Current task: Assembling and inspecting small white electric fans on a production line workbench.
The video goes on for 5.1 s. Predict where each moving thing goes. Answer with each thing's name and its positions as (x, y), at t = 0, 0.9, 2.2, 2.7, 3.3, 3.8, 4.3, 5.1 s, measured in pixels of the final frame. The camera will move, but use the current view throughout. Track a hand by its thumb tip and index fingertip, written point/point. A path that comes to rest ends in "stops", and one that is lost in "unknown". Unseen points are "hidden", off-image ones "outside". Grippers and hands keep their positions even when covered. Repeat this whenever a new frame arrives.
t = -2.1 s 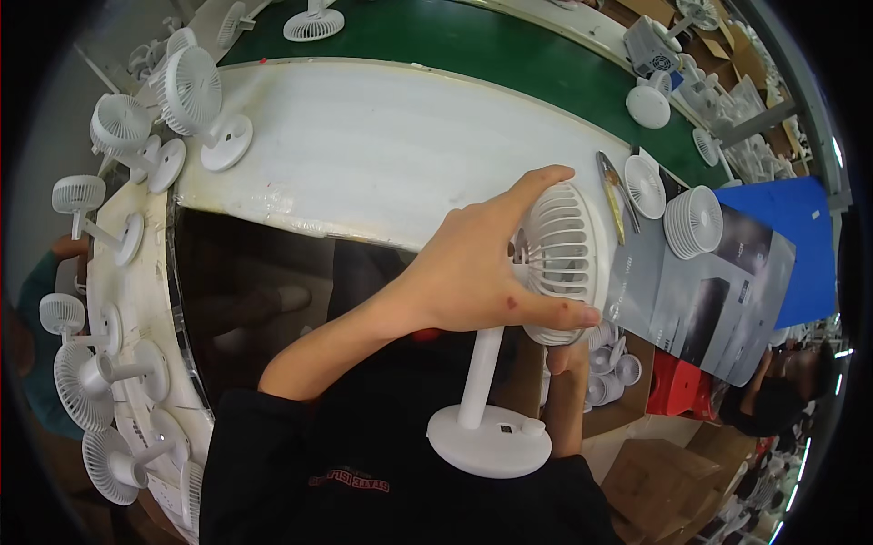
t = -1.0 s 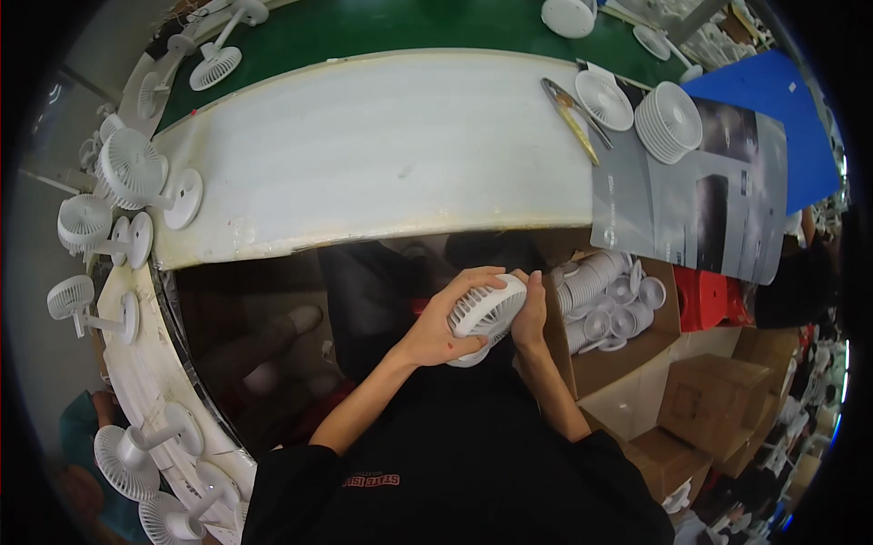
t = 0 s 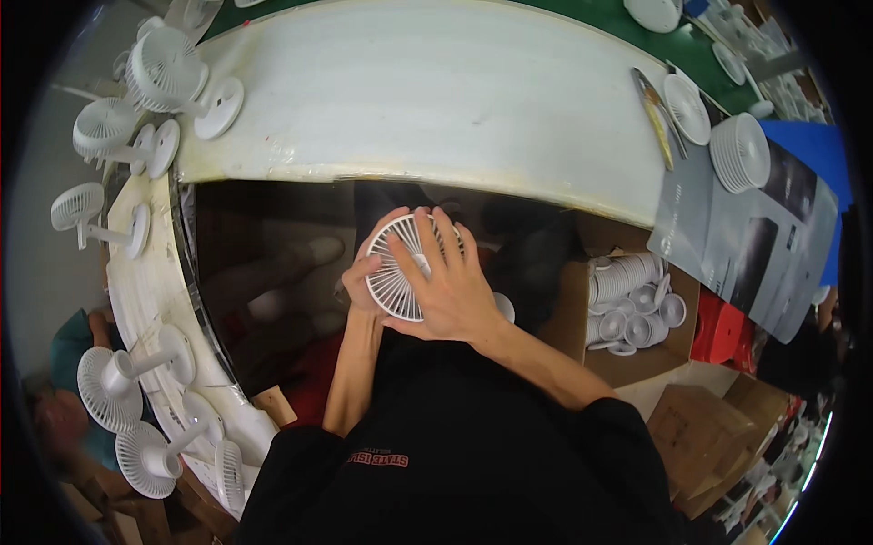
small white desk fan: (416, 270) (94, 283) (97, 300) stops
small white desk fan: outside outside outside outside outside outside outside (296, 17)
left hand: (374, 261)/(408, 212) (71, 275)/(47, 284) outside outside outside outside outside outside
right hand: (392, 321)/(391, 240) (542, 120)/(542, 102) outside outside (196, 8)/(179, 10) unknown

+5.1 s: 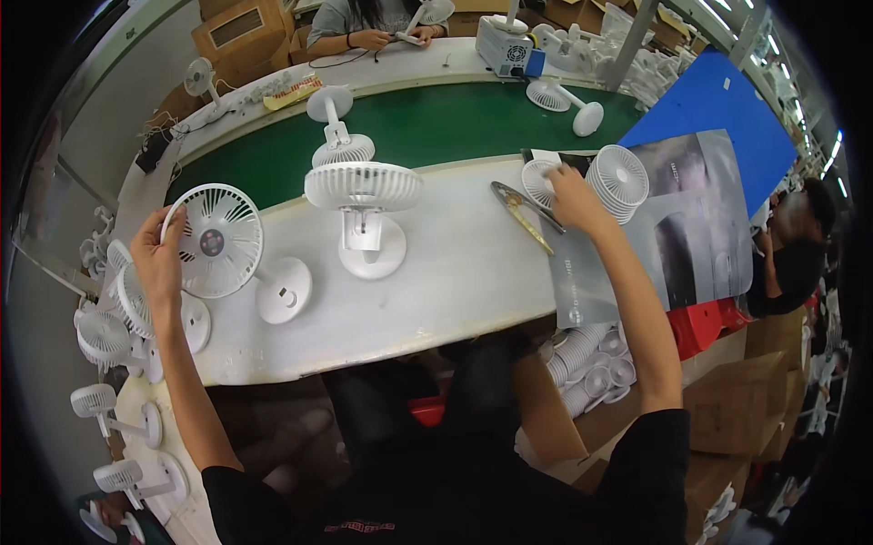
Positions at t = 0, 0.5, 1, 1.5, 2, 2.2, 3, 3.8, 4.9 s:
small white desk fan: (229, 249) (243, 252) (250, 252) (249, 238) (385, 352) (407, 355) (483, 354) (503, 367) (481, 368)
round white fan front grille: (546, 184) (530, 216) (477, 294) (474, 289) (438, 356) (423, 372) (471, 357) (494, 359) (485, 388)
left hand: (180, 214)/(183, 213) (205, 238)/(194, 199) (245, 243)/(208, 215) (245, 243)/(205, 221) (382, 358)/(332, 309) (374, 352)/(359, 308) (502, 396)/(441, 277) (525, 404)/(465, 285) (492, 398)/(493, 304)
right hand: (557, 194)/(547, 177) (567, 216)/(566, 209) (499, 299)/(519, 280) (459, 317)/(478, 260) (418, 399)/(470, 300) (406, 407)/(450, 317) (476, 406)/(497, 294) (507, 455)/(508, 302) (478, 427)/(531, 314)

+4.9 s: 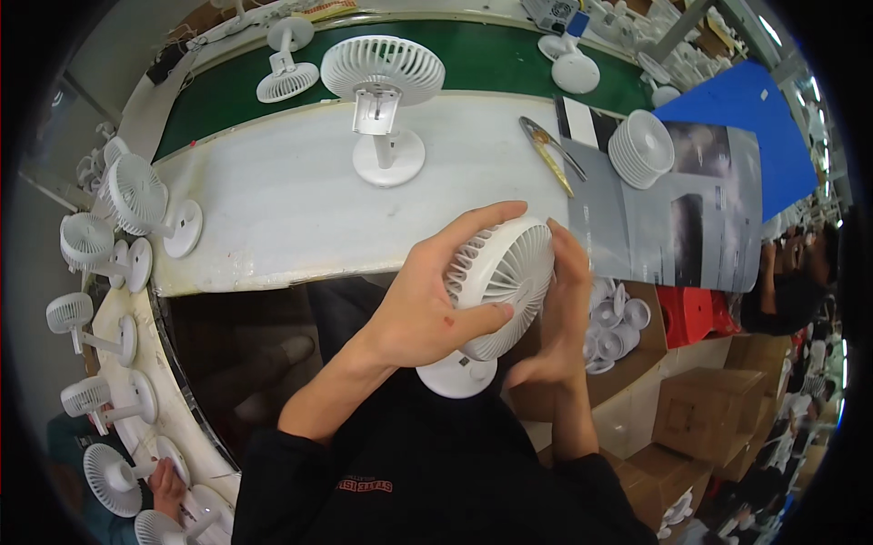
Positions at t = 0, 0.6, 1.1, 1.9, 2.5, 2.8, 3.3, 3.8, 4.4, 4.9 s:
small white desk fan: (488, 293) (479, 357) (425, 330) (426, 358) (106, 383) (108, 409) (104, 397) stops
small white desk fan: (286, 71) (286, 71) (286, 71) (286, 71) (286, 71) (286, 71) (286, 71) (240, 78) (255, 69) (242, 40)
round white fan front grille: (516, 287) (488, 363) (428, 329) (413, 358) (85, 397) hidden hidden hidden hidden hidden
round white fan front grille: hidden hidden (645, 145) (645, 145) (645, 145) (647, 142) (645, 144) (499, 181) stops
left hand: (511, 313)/(523, 210) (486, 371)/(516, 318) (406, 334)/(429, 278) (406, 348)/(416, 309) (90, 398)/(63, 404) (77, 396)/(70, 414) (66, 389)/(57, 397) (240, 105)/(227, 81) (263, 104)/(252, 76) (218, 33)/(211, 32)
right hand: (485, 351)/(559, 232) (532, 323)/(505, 340) (417, 364)/(437, 294) (397, 393)/(398, 332) (600, 211)/(623, 185) (630, 164)/(656, 140) (646, 151)/(656, 146) (508, 193)/(527, 172) (492, 199)/(518, 170) (492, 198)/(519, 166)

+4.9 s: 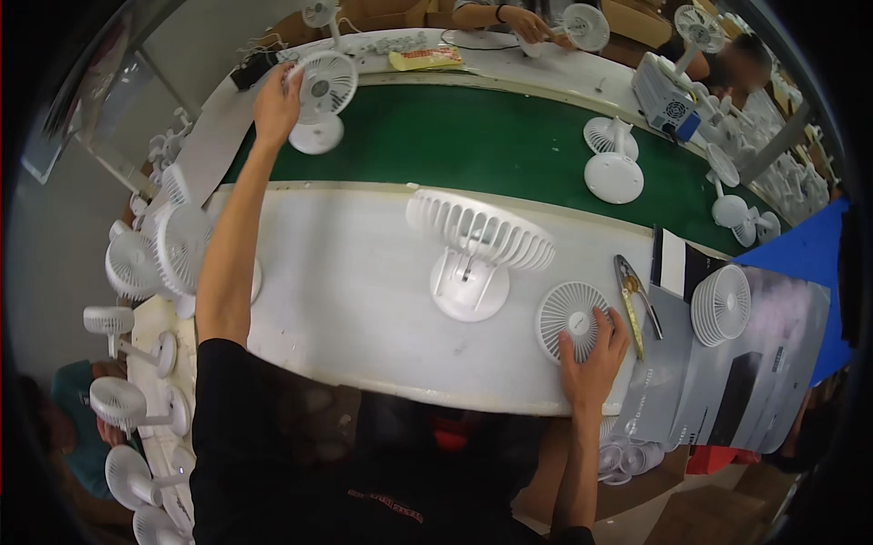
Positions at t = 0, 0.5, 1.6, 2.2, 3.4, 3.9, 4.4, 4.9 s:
small white desk fan: (323, 93) (327, 230) (300, 288) (459, 432) (525, 481) (526, 493) (518, 491) (501, 476)
round white fan front grille: (576, 323) (569, 318) (588, 347) (497, 464) (568, 492) (562, 504) (549, 501) (528, 485)
left hand: (299, 70)/(293, 65) (282, 167)/(291, 161) (282, 296)/(262, 247) (457, 410)/(470, 372) (536, 533)/(546, 403) (545, 541)/(541, 408) (535, 544)/(531, 408) (508, 521)/(529, 404)
right hand: (563, 338)/(600, 310) (530, 330)/(589, 292) (555, 359)/(612, 324) (454, 477)/(526, 433) outside/(590, 402) unknown

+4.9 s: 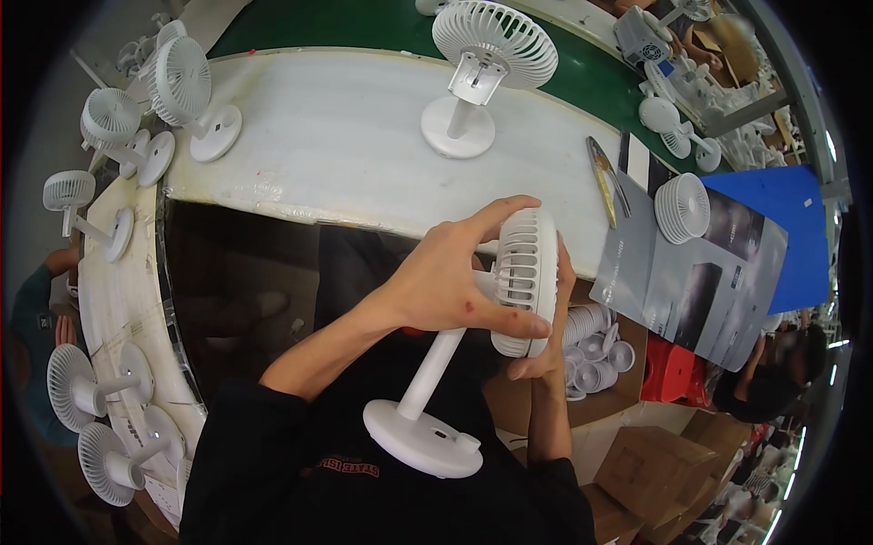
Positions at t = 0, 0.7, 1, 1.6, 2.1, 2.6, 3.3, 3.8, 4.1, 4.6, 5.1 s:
small white desk fan: (502, 302) (499, 311) (495, 324) (470, 344) (419, 310) (420, 335) (465, 312) (169, 212) (73, 243) (73, 237) (78, 237)
small white desk fan: (407, 33) (407, 33) (407, 33) (407, 33) (407, 33) (407, 33) (407, 33) (407, 33) (407, 33) (407, 33) (386, 23)
round white fan front grille: (547, 282) (519, 320) (508, 337) (476, 350) (421, 306) (426, 331) (470, 302) (145, 214) hidden hidden hidden
round white fan front grille: hidden hidden hidden hidden hidden hidden (692, 206) (692, 206) (692, 206) (691, 208) (588, 205)
left hand: (529, 335)/(534, 204) (491, 345)/(539, 275) (494, 365)/(533, 298) (476, 359)/(518, 311) (393, 289)/(430, 263) (407, 318)/(433, 285) (435, 295)/(489, 240) (139, 246)/(122, 144) (51, 223)/(34, 245) (48, 196)/(32, 205) (355, 43)/(360, 6)
right hand: (506, 379)/(549, 232) (583, 290)/(533, 277) (556, 315)/(525, 308) (530, 309)/(522, 305) (386, 347)/(406, 279) (393, 357)/(425, 301) (535, 297)/(566, 262) (563, 218)/(561, 220) (561, 217)/(559, 220) (675, 233)/(693, 222) (611, 209)/(635, 207)

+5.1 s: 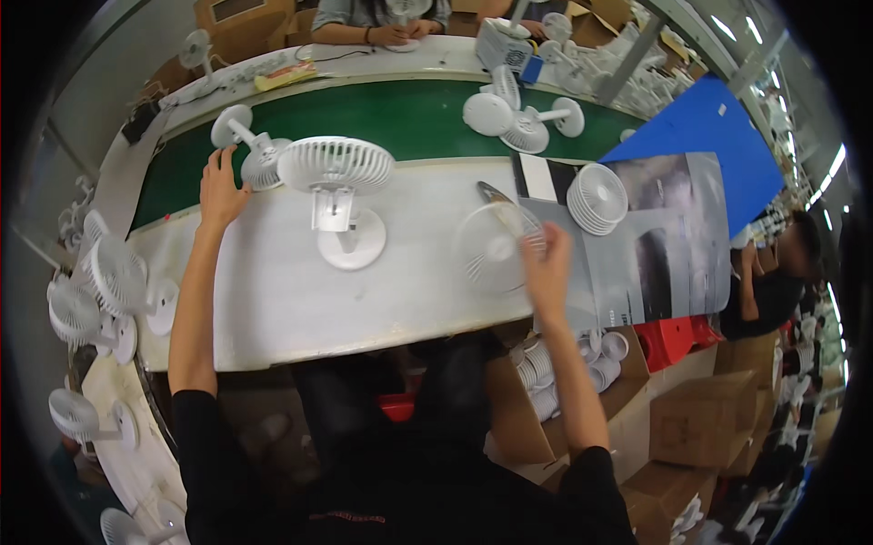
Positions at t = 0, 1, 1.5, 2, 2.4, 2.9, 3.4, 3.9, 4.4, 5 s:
small white desk fan: (262, 157) (203, 140) (210, 236) (222, 299) (385, 373) (414, 381) (457, 366) (487, 363) (471, 377) (435, 381)
round white fan front grille: (499, 249) (455, 272) (432, 292) (441, 305) (418, 382) (417, 374) (474, 351) (511, 342) (494, 357) (453, 382)
left hand: (245, 184)/(236, 148) (173, 126)/(180, 121) (158, 207)/(167, 199) (189, 291)/(157, 243) (349, 341)/(365, 319) (360, 338)/(393, 327) (489, 415)/(438, 285) (521, 400)/(442, 278) (513, 407)/(446, 290) (443, 418)/(437, 287)
right hand: (523, 242)/(547, 226) (458, 281)/(470, 252) (420, 332)/(437, 267) (421, 352)/(457, 267) (399, 441)/(431, 339) (403, 422)/(423, 335) (464, 426)/(473, 302) (504, 423)/(485, 305) (486, 443)/(486, 302) (432, 438)/(461, 326)

